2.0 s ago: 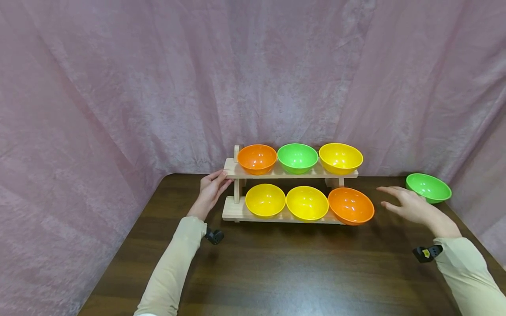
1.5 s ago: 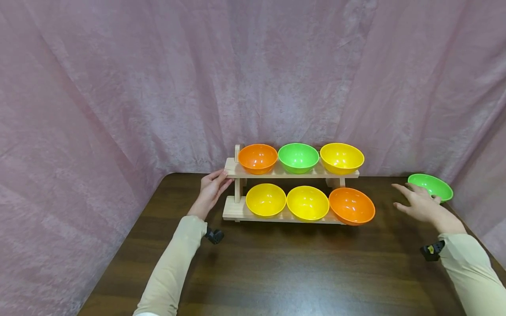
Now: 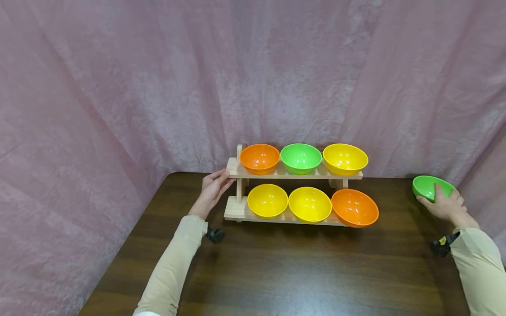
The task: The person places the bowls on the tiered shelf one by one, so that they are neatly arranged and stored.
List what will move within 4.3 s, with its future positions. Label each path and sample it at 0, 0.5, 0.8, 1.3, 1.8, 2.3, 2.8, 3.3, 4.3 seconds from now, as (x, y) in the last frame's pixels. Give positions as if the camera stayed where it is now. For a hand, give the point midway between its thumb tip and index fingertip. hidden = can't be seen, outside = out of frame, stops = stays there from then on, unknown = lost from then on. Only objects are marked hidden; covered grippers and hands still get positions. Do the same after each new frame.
green plastic bowl: (435, 190) (435, 190) (435, 189) (435, 189) (435, 189) (435, 188) (432, 189) (426, 187) (407, 189)
right hand: (425, 188) (432, 190) (439, 192) (436, 193) (436, 193) (435, 192) (432, 194) (426, 190) (406, 190)

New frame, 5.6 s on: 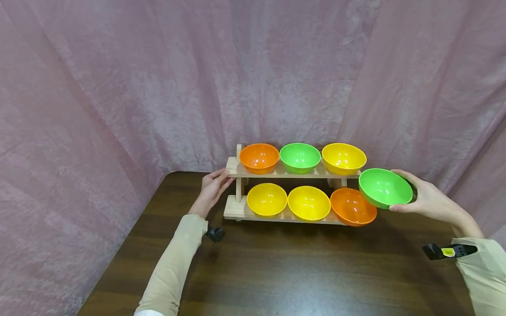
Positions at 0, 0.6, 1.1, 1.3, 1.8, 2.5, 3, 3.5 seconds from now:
green plastic bowl: (385, 188) (373, 192) (361, 196) (354, 198) (338, 198) (321, 196) (309, 194) hidden
right hand: (386, 189) (374, 193) (362, 195) (355, 196) (340, 197) (324, 196) (311, 193) unknown

